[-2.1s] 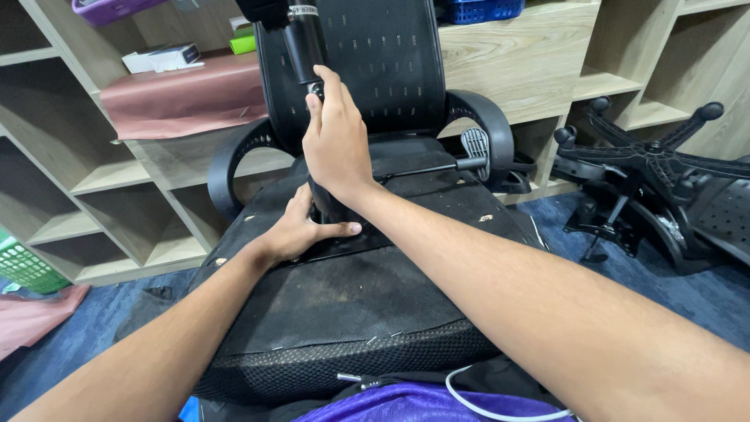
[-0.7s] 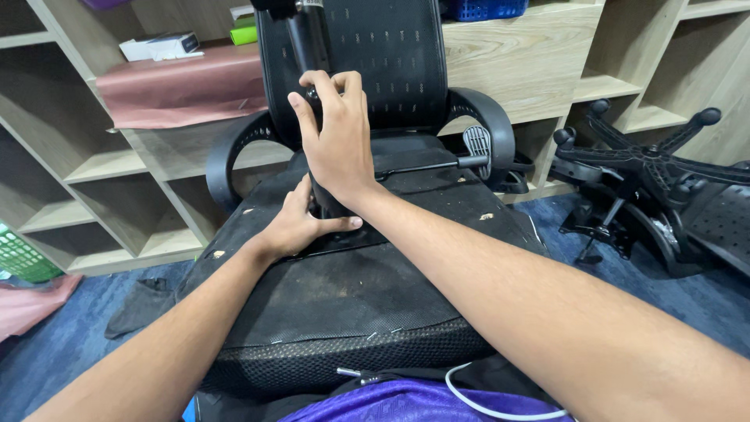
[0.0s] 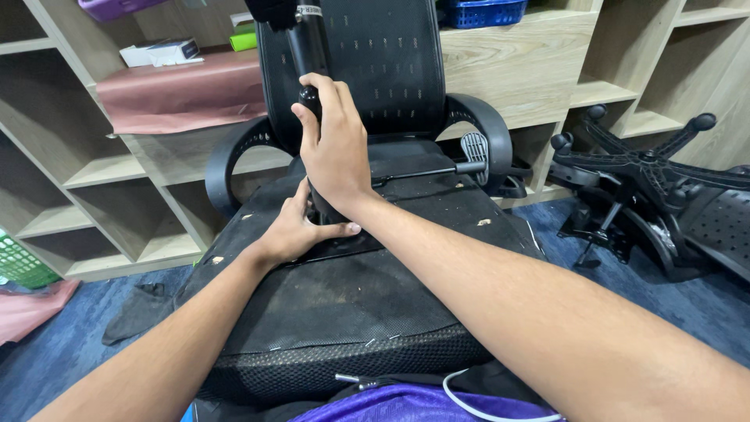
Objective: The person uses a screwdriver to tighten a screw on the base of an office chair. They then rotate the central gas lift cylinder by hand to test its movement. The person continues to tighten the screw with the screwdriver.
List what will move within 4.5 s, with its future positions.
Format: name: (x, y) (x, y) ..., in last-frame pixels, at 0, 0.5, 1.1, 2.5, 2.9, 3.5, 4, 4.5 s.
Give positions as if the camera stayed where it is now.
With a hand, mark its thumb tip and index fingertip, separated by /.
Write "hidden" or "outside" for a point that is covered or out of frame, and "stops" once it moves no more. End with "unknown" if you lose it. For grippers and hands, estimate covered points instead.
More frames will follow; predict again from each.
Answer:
black-handled screwdriver: (311, 103) (327, 120) (328, 98) (310, 107) (309, 100) (313, 113) (319, 117) (315, 112)
right hand: (298, 104)/(306, 80) (312, 103)/(318, 109) (324, 94)/(319, 81) (293, 103)/(305, 84) (293, 103)/(307, 73) (295, 111)/(304, 93) (308, 117)/(315, 93) (296, 112)/(312, 75)

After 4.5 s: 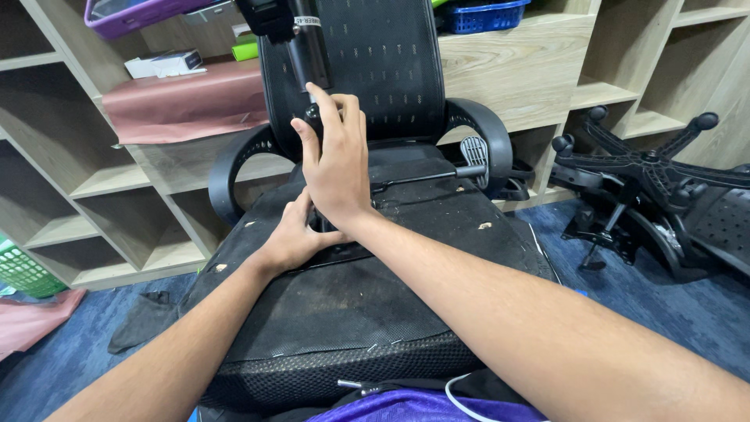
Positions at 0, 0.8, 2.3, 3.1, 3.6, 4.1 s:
right hand: (296, 120)/(310, 85) (293, 112)/(304, 107) (295, 112)/(307, 83) (299, 110)/(310, 98) (290, 115)/(305, 81) (287, 117)/(297, 87)

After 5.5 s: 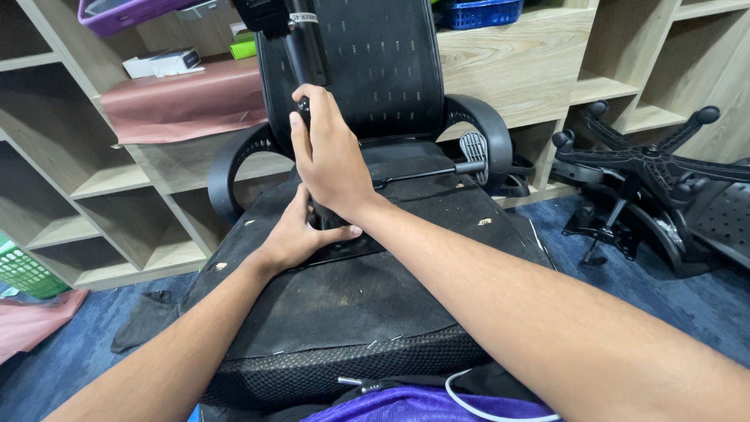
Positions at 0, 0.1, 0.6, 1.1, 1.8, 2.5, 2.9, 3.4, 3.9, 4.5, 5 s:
black-handled screwdriver: (305, 113) (305, 113) (308, 107) (310, 117) (286, 130) (321, 130) (320, 138) (266, 147) (226, 181) (238, 199) (240, 200)
left hand: (357, 234)/(326, 178) (358, 235)/(325, 177) (356, 235)/(327, 191) (354, 235)/(325, 183) (343, 223)/(318, 166) (299, 171)/(300, 162) (290, 171)/(292, 160) (294, 174)/(269, 140) (242, 182)/(164, 161) (209, 183)/(180, 169) (212, 189)/(188, 166)
right hand: (294, 115)/(298, 95) (288, 113)/(300, 101) (299, 114)/(308, 74) (295, 118)/(301, 94) (274, 135)/(273, 103) (329, 83)/(343, 70) (322, 119)/(349, 85) (254, 162)/(256, 111) (301, 168)/(304, 172) (297, 174)/(317, 175) (300, 172)/(317, 177)

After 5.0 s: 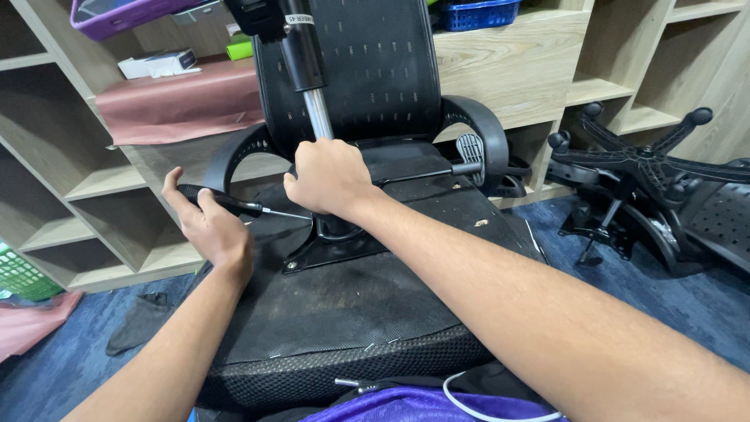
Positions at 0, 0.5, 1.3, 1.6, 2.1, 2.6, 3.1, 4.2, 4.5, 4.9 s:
black-handled screwdriver: (232, 204) (234, 201) (230, 193) (239, 197) (238, 199) (239, 198) (238, 197) (247, 195) (243, 194) (241, 198)
left hand: (203, 192)/(178, 170) (198, 171)/(176, 159) (236, 184)/(180, 163) (219, 181)/(188, 158) (222, 184)/(189, 164) (223, 195)/(179, 160) (218, 183)/(191, 162) (223, 171)/(206, 164) (223, 184)/(195, 162) (224, 190)/(199, 167)

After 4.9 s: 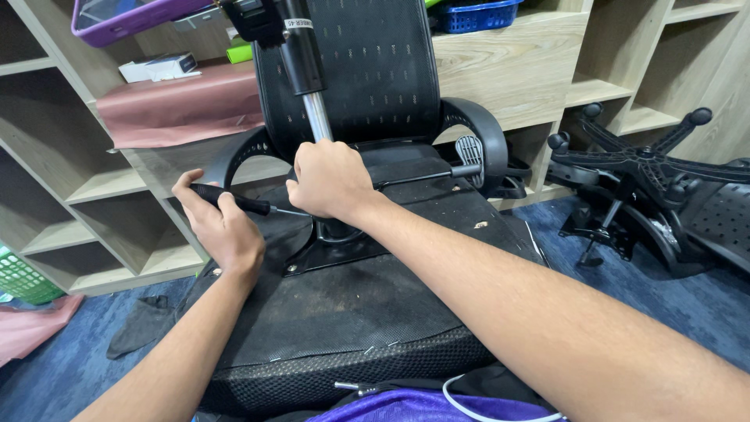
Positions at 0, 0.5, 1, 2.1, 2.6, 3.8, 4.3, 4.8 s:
left hand: (223, 194)/(198, 171) (219, 187)/(187, 160) (220, 191)/(187, 171) (228, 197)/(190, 178) (208, 195)/(183, 183) (201, 194)/(156, 182) (213, 199)/(167, 173) (214, 202)/(180, 176)

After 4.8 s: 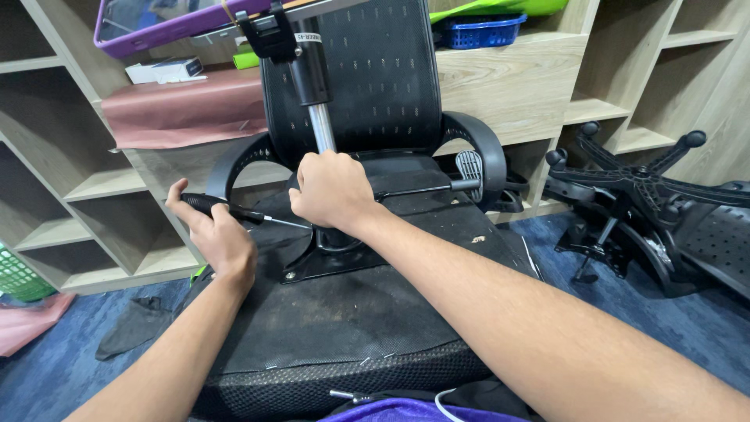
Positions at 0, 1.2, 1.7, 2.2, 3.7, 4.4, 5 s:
left hand: (216, 207)/(183, 180) (222, 202)/(183, 187) (218, 208)/(186, 190) (217, 210)/(190, 204) (218, 201)/(193, 193) (220, 196)/(195, 189) (211, 201)/(186, 192)

